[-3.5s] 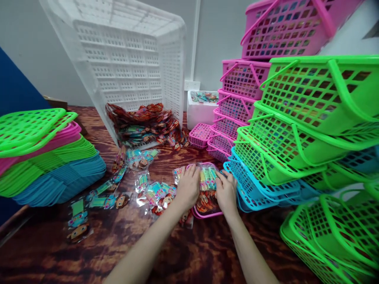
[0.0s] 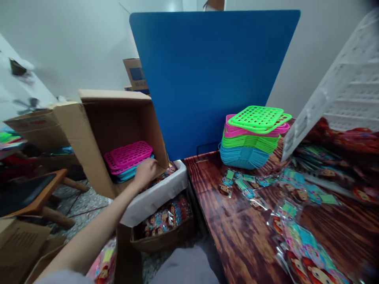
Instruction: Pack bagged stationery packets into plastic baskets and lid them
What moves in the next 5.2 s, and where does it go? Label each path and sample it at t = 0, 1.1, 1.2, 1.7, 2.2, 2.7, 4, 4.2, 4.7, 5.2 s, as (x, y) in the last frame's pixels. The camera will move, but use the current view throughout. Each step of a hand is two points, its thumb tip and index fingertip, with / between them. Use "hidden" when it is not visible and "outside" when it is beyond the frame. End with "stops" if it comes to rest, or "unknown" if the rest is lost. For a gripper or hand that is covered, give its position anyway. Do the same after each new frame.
pink perforated lid: (129, 155) (280, 264) outside outside outside outside hidden outside outside outside

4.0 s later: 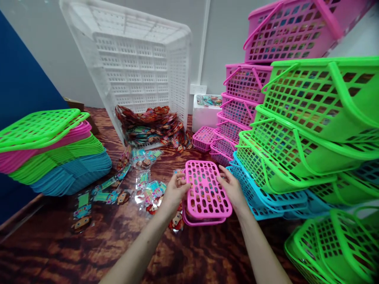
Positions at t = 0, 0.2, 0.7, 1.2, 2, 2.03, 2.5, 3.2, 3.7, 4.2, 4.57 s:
pink perforated lid: (207, 189) (204, 194) (204, 194) (203, 195) stops
left hand: (194, 184)/(188, 176) (187, 186)/(187, 174) (184, 191)/(185, 181) (184, 193)/(182, 194) (192, 205)/(184, 199) (192, 204)/(183, 199) (187, 198)/(185, 198) (186, 191)/(183, 186) (185, 192)/(183, 180) (189, 165)/(188, 168) (189, 167)/(186, 172)
right hand: (217, 176)/(217, 166) (217, 179)/(212, 172) (215, 179)/(210, 174) (214, 180)/(210, 175) (196, 191)/(195, 178) (196, 191)/(195, 179) (195, 192)/(194, 179) (194, 193)/(193, 180) (193, 191)/(193, 178) stops

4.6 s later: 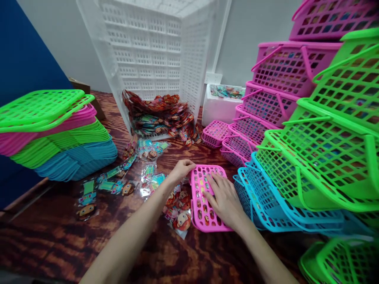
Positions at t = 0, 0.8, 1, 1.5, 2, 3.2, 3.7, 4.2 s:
pink plastic basket: (210, 200) (210, 200) (212, 202) (211, 201) (209, 202) (211, 207) (211, 208) (211, 211)
pink perforated lid: (211, 196) (215, 199) (213, 198) (212, 198) (210, 198) (213, 204) stops
left hand: (199, 164)/(196, 169) (203, 180)/(207, 182) (215, 239)/(224, 212) (210, 236)/(225, 221) (216, 238)/(228, 220) (224, 206)/(229, 191) (224, 200)/(228, 185) (224, 201)/(229, 186)
right hand: (205, 191)/(206, 176) (222, 175)/(218, 165) (221, 175)/(219, 165) (220, 178)/(216, 170) (238, 201)/(234, 195) (238, 198)/(229, 193) (235, 225)/(233, 208) (249, 230)/(249, 226)

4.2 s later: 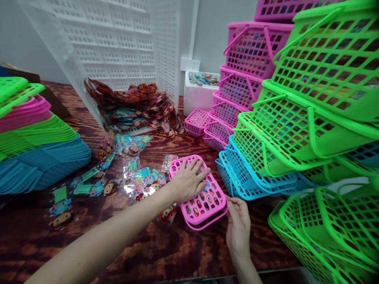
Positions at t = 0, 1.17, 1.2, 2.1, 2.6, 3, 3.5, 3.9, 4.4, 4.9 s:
left hand: (208, 183)/(211, 169) (205, 169)/(203, 157) (204, 169)/(202, 156) (184, 162)/(180, 165) (177, 168)/(176, 169) (174, 169)/(175, 170) (173, 168)/(181, 161) (177, 168)/(181, 168) (215, 166)/(210, 168) (212, 166)/(209, 170)
right hand: (230, 203)/(230, 200) (223, 195)/(218, 187) (223, 195)/(218, 187) (222, 183)/(215, 179) (202, 230)/(202, 201) (216, 217)/(201, 206) (206, 216)/(202, 198) (218, 194)/(211, 191) (216, 184)/(212, 187) (221, 181)/(220, 171)

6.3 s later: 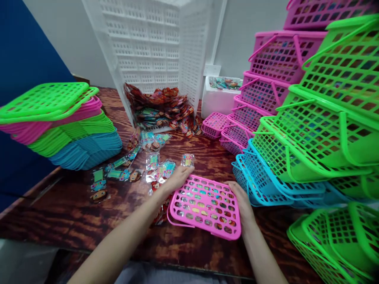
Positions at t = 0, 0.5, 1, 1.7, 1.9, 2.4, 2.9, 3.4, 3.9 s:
pink plastic basket: (205, 208) (207, 207) (207, 205) (206, 218) (210, 211) (210, 210) (211, 204) (213, 204) (213, 202)
pink perforated lid: (206, 204) (208, 203) (208, 201) (206, 215) (211, 208) (211, 206) (212, 201) (214, 201) (214, 198)
left hand: (195, 166)/(188, 178) (185, 174)/(180, 184) (181, 177)/(177, 189) (179, 209)/(178, 221) (192, 229)/(194, 247) (190, 234)/(206, 220) (191, 224)/(204, 214) (200, 165)/(199, 171) (206, 164)/(202, 166)

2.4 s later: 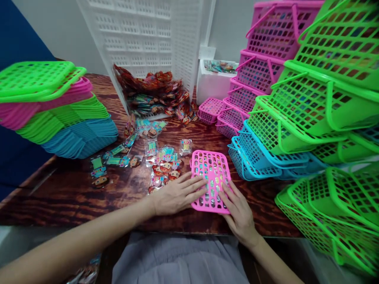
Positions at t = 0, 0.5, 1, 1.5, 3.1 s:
pink plastic basket: (210, 184) (211, 179) (212, 180) (212, 178) (200, 108)
pink perforated lid: (211, 181) (211, 177) (213, 177) (213, 175) (204, 101)
left hand: (193, 205)/(206, 192) (193, 197)/(205, 187) (198, 146)/(197, 153) (204, 145)/(200, 148) unknown
right hand: (223, 210)/(219, 194) (232, 201)/(226, 185) (224, 156)/(217, 155) (215, 145)/(213, 148) (212, 105)/(210, 109)

